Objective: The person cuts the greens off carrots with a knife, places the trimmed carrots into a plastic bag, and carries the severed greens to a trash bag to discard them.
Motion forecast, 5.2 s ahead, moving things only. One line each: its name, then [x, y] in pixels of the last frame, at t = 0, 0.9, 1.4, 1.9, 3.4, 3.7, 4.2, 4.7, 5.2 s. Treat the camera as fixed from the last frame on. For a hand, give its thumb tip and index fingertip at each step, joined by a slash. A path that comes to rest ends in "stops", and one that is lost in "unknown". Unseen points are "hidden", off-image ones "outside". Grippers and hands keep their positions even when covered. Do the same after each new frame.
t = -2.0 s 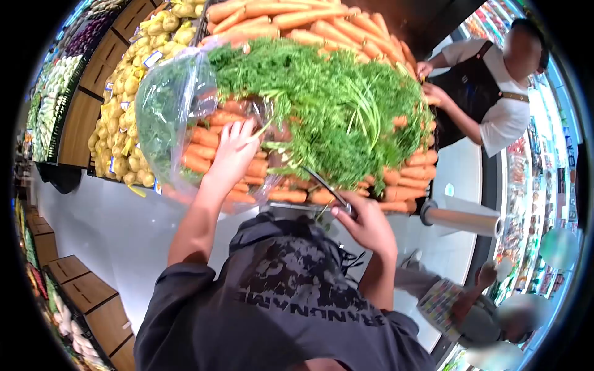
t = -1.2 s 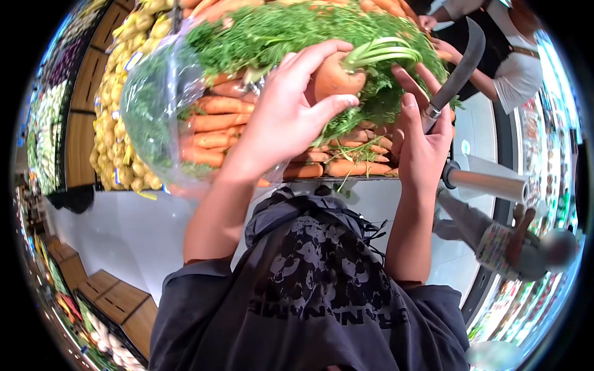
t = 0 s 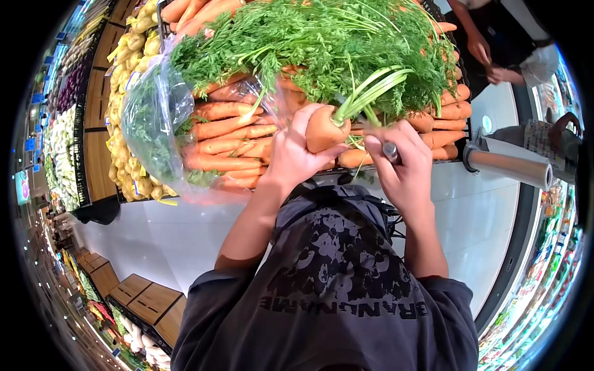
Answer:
curved knife: [379, 132] [333, 133] [330, 124] [322, 119] [369, 105] [369, 95] [342, 111] hidden outside
large carrot: [322, 130] [309, 137] [313, 136] [305, 133] [296, 146] [289, 144] [318, 144] outside outside
left hand: [348, 150]/[322, 105] [331, 152]/[299, 111] [329, 151]/[299, 112] [320, 155]/[295, 115] [310, 161]/[289, 124] [309, 164]/[286, 126] [338, 171]/[309, 101] [237, 94]/[210, 67] [243, 140]/[225, 112]
right hand: [367, 142]/[373, 135] [350, 157]/[360, 151] [351, 146]/[361, 145] [345, 134]/[353, 134] [347, 131]/[347, 124] [364, 120]/[361, 107] [317, 177]/[338, 116] outside outside

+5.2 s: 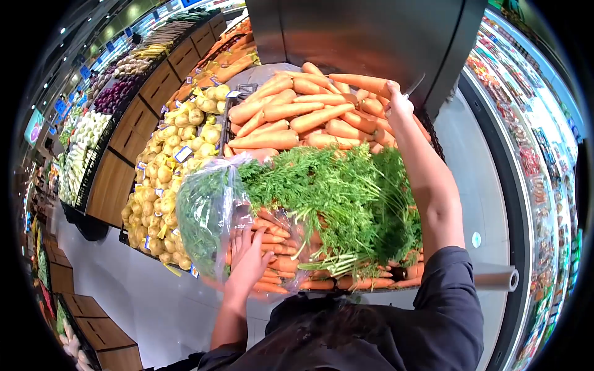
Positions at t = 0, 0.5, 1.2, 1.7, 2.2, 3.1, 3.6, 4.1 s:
curved knife: [414, 86] [371, 73] [438, 108] [435, 229] [381, 263] [366, 208] [378, 168] [307, 215]
large carrot: [365, 83] [342, 83] [354, 93] hidden hidden hidden hidden hidden
long carrot: hidden hidden hidden [265, 234] [232, 242] [212, 262] [208, 190] [267, 257]
left hand: [271, 253]/[263, 228] [267, 242]/[268, 223] [274, 245]/[279, 225] [272, 241]/[277, 229] [217, 244]/[214, 221] [105, 337]/[79, 258] [81, 230]/[57, 175] [259, 271]/[233, 248]
right hand: [387, 81]/[391, 97] [364, 86]/[361, 85] [423, 115]/[420, 110] [408, 248]/[405, 235] [369, 284]/[366, 271] [311, 245]/[323, 206] [319, 208]/[325, 172] [309, 246]/[305, 230]

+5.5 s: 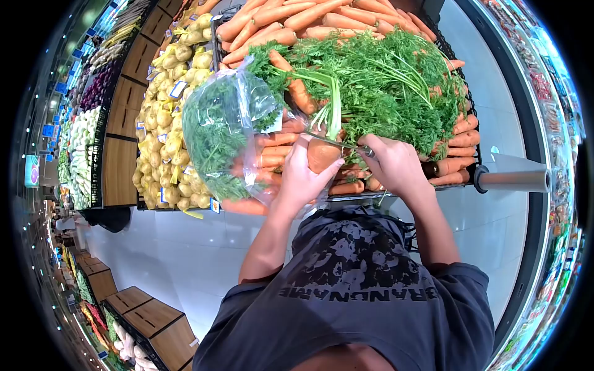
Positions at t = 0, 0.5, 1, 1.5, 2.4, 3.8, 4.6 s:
curved knife: [340, 144] [333, 133] [360, 112] [390, 132] outside [349, 52] [369, 191]
long carrot: [322, 155] [324, 150] [343, 165] [341, 145] [389, 1] hidden hidden
left hand: [343, 161]/[323, 136] [339, 156]/[320, 130] [354, 178]/[346, 143] [365, 157]/[344, 121] [305, 108]/[302, 99] [280, 168]/[281, 158] [310, 179]/[312, 159]
right hand: [363, 154]/[367, 145] [370, 143]/[366, 135] [374, 125]/[378, 122] [366, 162]/[366, 134] [392, 4]/outside [365, 65]/[355, 52] [380, 209]/[380, 192]

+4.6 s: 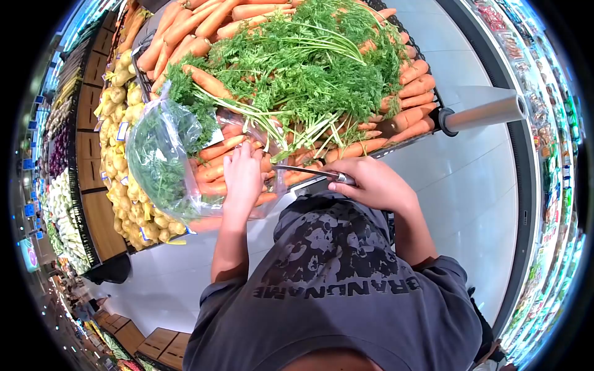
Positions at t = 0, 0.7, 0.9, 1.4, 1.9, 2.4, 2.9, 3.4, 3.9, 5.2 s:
curved knife: [316, 173] [353, 141] [373, 115] [294, 159] [278, 154] [276, 146] [315, 136] [285, 139] [264, 79] outside
thick carrot: [252, 164] [282, 153] [262, 157] [251, 164] [252, 166] [256, 166] [282, 174] [254, 168] [203, 104] outside
left hand: [263, 176]/[259, 156] [294, 167]/[282, 132] [277, 166]/[266, 134] [271, 172]/[251, 138] [273, 172]/[253, 143] [276, 167]/[252, 135] [301, 190]/[283, 150] [284, 185]/[257, 146] [165, 116]/[171, 98] [353, 152]/[346, 100]
right hand: [333, 188]/[328, 170] [359, 167]/[354, 151] [366, 144]/[362, 127] [307, 176]/[312, 167] [303, 169]/[310, 159] [307, 160]/[314, 153] [314, 146]/[320, 143] [287, 177]/[286, 161] [257, 135]/[255, 106] outside

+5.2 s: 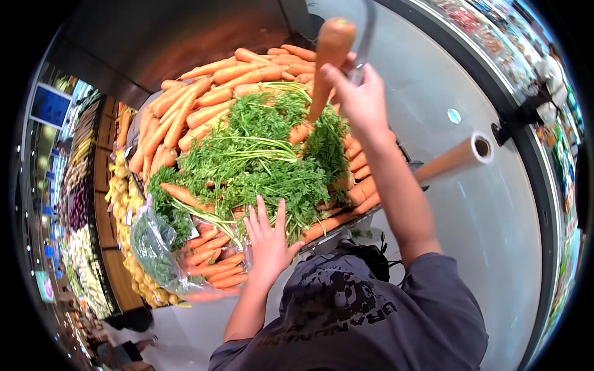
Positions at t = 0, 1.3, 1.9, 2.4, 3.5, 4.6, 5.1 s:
curved knife: [365, 39] [257, 78] [242, 129] [263, 166] [309, 91] [324, 104] [258, 191]
thick carrot: [328, 63] [251, 83] [232, 101] [232, 101] hidden hidden hidden
tapered carrot: [186, 197] [186, 197] [186, 197] [186, 197] [223, 189] [241, 184] [227, 191]
pile of carrot greens: [260, 162] [262, 164] [257, 178] [255, 189] [268, 152] [255, 159] [222, 180]
left hand: [299, 242]/[280, 200] [247, 184]/[245, 141] [246, 191]/[241, 161] [249, 191]/[251, 166] [231, 190]/[226, 180] [249, 193]/[240, 176] [233, 201]/[221, 181]
right hand: [322, 68]/[332, 58] [275, 97]/[273, 90] [241, 161]/[258, 128] [270, 215]/[270, 149] [307, 130]/[308, 107] [316, 143]/[323, 111] [264, 214]/[265, 209]

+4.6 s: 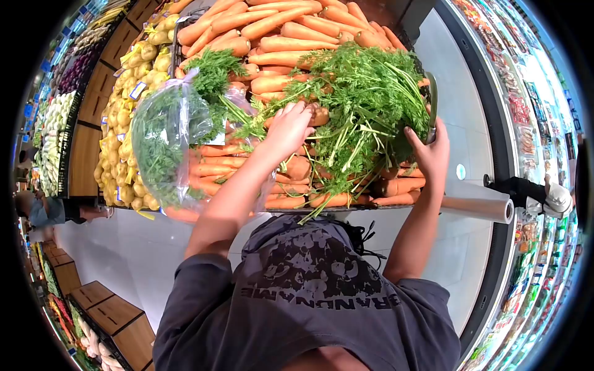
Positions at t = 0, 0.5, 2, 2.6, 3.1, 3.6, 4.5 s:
curved knife: [433, 107] [348, 136] [320, 133] [317, 139] [310, 106] outside outside
tapered carrot: [302, 117] [292, 116] [296, 133] [293, 134] [266, 87] [321, 4] [323, 3]
pile of carrot greens: [367, 107] [387, 110] stops
left hand: [309, 131]/[312, 109] [299, 129]/[304, 102] [303, 144]/[300, 117] [301, 146]/[291, 115] [253, 77]/[252, 61] [271, 61]/[262, 40] [213, 157]/[207, 142]
right hand: [408, 129]/[427, 110] [341, 160]/[342, 156] [326, 152]/[334, 154] [321, 157]/[328, 160] [304, 134]/[312, 113] [325, 26]/[336, 17] [331, 14]/outside

